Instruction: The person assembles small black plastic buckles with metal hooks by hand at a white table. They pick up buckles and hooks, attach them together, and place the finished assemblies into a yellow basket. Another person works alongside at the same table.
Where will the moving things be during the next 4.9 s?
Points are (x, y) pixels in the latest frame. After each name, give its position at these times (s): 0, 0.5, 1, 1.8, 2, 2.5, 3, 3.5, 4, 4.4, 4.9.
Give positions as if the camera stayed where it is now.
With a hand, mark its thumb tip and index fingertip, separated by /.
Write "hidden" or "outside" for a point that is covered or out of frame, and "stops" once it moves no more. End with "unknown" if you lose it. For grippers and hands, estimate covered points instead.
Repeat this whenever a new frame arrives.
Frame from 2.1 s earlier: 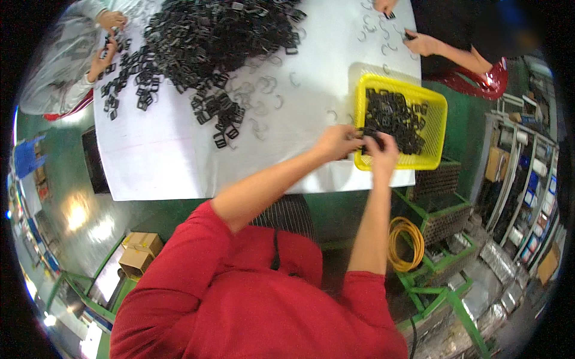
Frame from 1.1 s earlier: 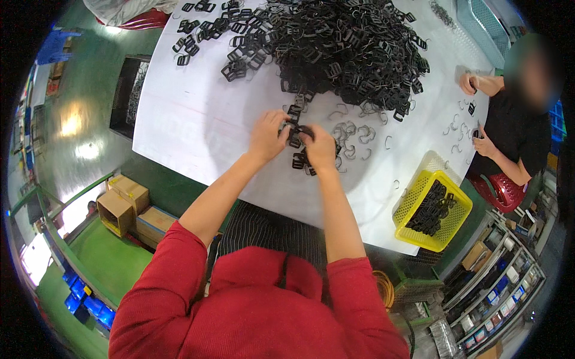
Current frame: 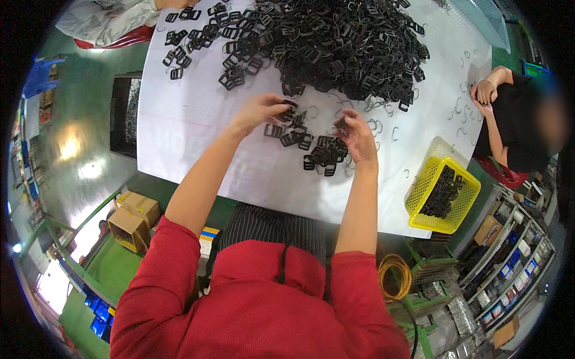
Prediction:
bunch of black plastic buckles: (342, 124) (288, 109) (290, 121) (275, 125) (298, 117) (368, 136) (299, 127) (350, 146) (413, 181) (443, 201) hidden
bunch of black plastic buckles: (287, 111) (257, 115) (252, 127) (245, 145) (240, 146) (265, 124) (267, 136) (289, 145) (305, 163) (444, 200) hidden
left hand: (282, 112)/(282, 109) (254, 111)/(262, 107) (267, 142)/(251, 131) (241, 135)/(246, 132) (232, 130)/(240, 131) (272, 127)/(262, 122) (281, 135)/(272, 134) (293, 147)/(286, 149) (308, 159)/(305, 165) (448, 208)/(445, 192) (330, 139)/(337, 126)
right hand: (347, 117)/(342, 113) (284, 116)/(293, 102) (285, 123)/(291, 117) (273, 130)/(282, 127) (302, 118)/(306, 116) (356, 138)/(356, 128) (297, 130)/(308, 120) (338, 150)/(341, 149) (337, 155)/(342, 156) (444, 195)/(448, 196) (347, 126)/(350, 117)

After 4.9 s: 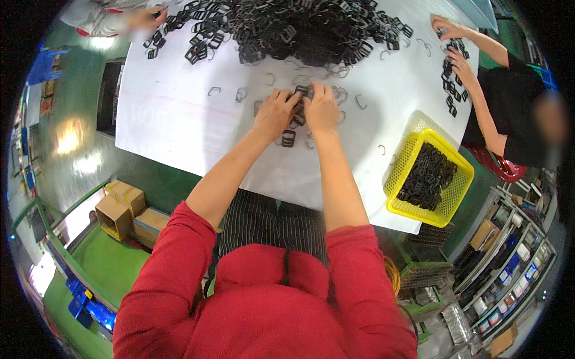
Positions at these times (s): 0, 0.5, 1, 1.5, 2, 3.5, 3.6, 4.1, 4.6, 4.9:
bunch of black plastic buckles: hidden (248, 101) (248, 100) (231, 111) (271, 109) (257, 154) (270, 169) (284, 163) hidden hidden
bunch of black plastic buckles: hidden hidden (300, 117) (328, 121) (304, 118) (296, 138) (296, 140) (300, 144) (434, 195) hidden
left hand: (291, 111)/(297, 96) (248, 91)/(246, 89) (255, 104)/(244, 94) (231, 98)/(240, 97) (274, 112)/(268, 102) (260, 159)/(263, 144) (273, 173)/(278, 154) (289, 166)/(289, 148) (422, 161)/(425, 145) (379, 167)/(388, 153)
right hand: (308, 96)/(311, 87) (281, 90)/(291, 81) (291, 103)/(295, 101) (324, 111)/(323, 110) (301, 122)/(309, 114) (294, 144)/(299, 130) (298, 148)/(304, 131) (297, 154)/(305, 144) (428, 195)/(442, 189) (406, 203)/(417, 199)

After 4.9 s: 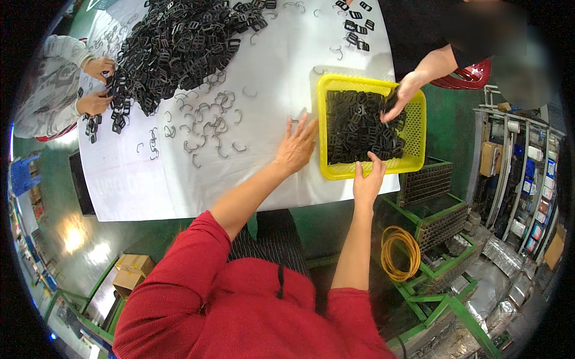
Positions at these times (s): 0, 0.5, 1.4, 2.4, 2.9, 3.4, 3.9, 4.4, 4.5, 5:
bunch of metal hooks: (207, 121) (207, 121) (139, 145) (138, 160) (135, 167) (130, 178) (118, 169) (82, 176) hidden hidden
bunch of black plastic buckles: hidden hidden (163, 117) (150, 118) (130, 123) (163, 115) (160, 129) (144, 130) (149, 125) (385, 134)
left hand: (313, 142)/(315, 123) (311, 128)/(310, 105) (157, 147)/(151, 138) (162, 149)/(157, 135) (186, 166)/(184, 148) (127, 155)/(120, 142) (143, 177)/(142, 163) (95, 179)/(90, 167) (93, 182)/(89, 172) (111, 152)/(109, 142)
right hand: (359, 164)/(370, 154) (358, 167)/(362, 157) (331, 130)/(330, 121) (150, 125)/(153, 111) (129, 127)/(138, 118) (163, 111)/(175, 107) (162, 127)/(171, 123) (145, 127)/(155, 122) (150, 122)/(160, 118) (383, 128)/(391, 134)

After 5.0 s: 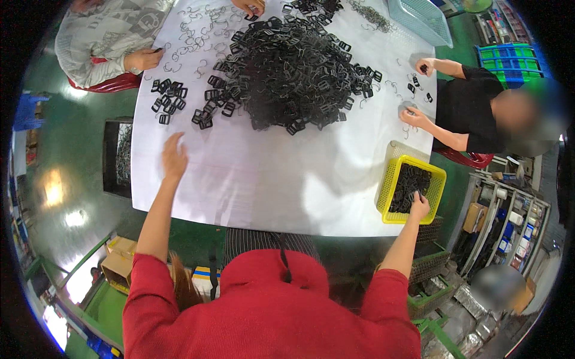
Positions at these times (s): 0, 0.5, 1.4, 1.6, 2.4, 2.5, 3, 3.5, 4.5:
bunch of black plastic buckles: hidden hidden (361, 179) (363, 184) (373, 172) (371, 172) (341, 150) (330, 135) (387, 188)
bunch of black plastic buckles: hidden hidden hidden hidden (332, 143) (333, 140) (328, 151) (309, 141) (363, 167)
left hand: (182, 145)/(182, 132) (273, 102)/(258, 97) (278, 152)/(277, 145) (308, 159)/(312, 148) (341, 138)/(341, 136) (338, 130)/(339, 133) (330, 163)/(328, 149) (314, 140)/(306, 136) (366, 176)/(359, 166)
right hand: (416, 192)/(418, 196) (356, 149)/(363, 138) (358, 177)/(359, 172) (361, 179)/(361, 177) (381, 164)/(377, 162) (375, 158)/(372, 158) (334, 154)/(341, 149) (324, 142)/(331, 132) (384, 188)/(392, 185)

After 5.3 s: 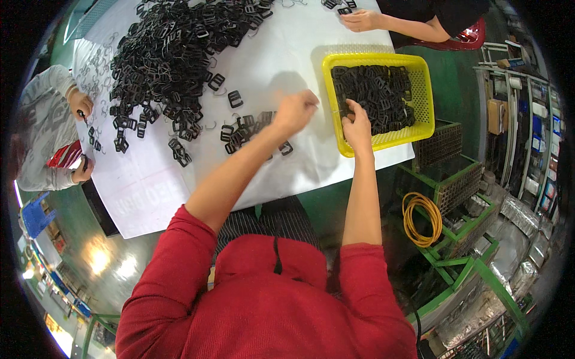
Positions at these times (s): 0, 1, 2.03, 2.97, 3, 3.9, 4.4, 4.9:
bunch of black plastic buckles: hidden hidden (237, 103) hidden hidden (229, 131) (283, 97) hidden
bunch of black plastic buckles: hidden hidden (283, 147) (297, 120) (295, 119) (252, 135) (321, 120) hidden
left hand: (315, 108)/(314, 100) (323, 105)/(323, 103) (247, 107)/(243, 102) (254, 118)/(244, 113) (256, 122)/(245, 115) (236, 135)/(223, 133) (291, 98)/(286, 99) (246, 144)/(239, 129)
right hand: (345, 118)/(348, 102) (335, 108)/(338, 104) (286, 146)/(290, 137) (299, 114)/(304, 112) (300, 112)/(304, 110) (254, 142)/(258, 129) (308, 127)/(321, 115) (273, 140)/(286, 139)

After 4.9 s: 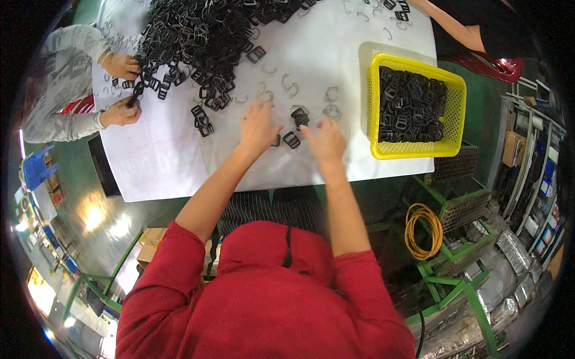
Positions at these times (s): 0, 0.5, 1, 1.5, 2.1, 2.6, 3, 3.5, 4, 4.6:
bunch of black plastic buckles: (253, 126) (245, 126) (263, 132) (258, 129) (285, 122) hidden hidden hidden hidden hidden
bunch of black plastic buckles: (300, 116) (310, 102) (332, 121) (291, 111) (302, 138) hidden hidden hidden hidden hidden
black plastic buckle: hidden hidden hidden hidden hidden hidden hidden (172, 100) (170, 109) (160, 149)
black plastic buckle: hidden hidden hidden hidden hidden hidden hidden (242, 85) (233, 82) (216, 98)
left hand: (278, 123)/(273, 107) (250, 125)/(248, 116) (272, 134)/(264, 131) (267, 135)/(262, 130) (288, 126)/(280, 124) (266, 80)/(258, 65) (209, 66)/(209, 65) (174, 101)/(179, 98) (163, 108)/(166, 106) (161, 148)/(150, 147)
right hand: (306, 126)/(319, 127) (313, 108)/(318, 109) (333, 130)/(335, 131) (292, 113)/(304, 111) (305, 142)/(307, 135) (359, 84)/(363, 67) (209, 75)/(219, 57) (229, 77)/(235, 73) (238, 88)/(242, 86) (214, 101)/(219, 93)

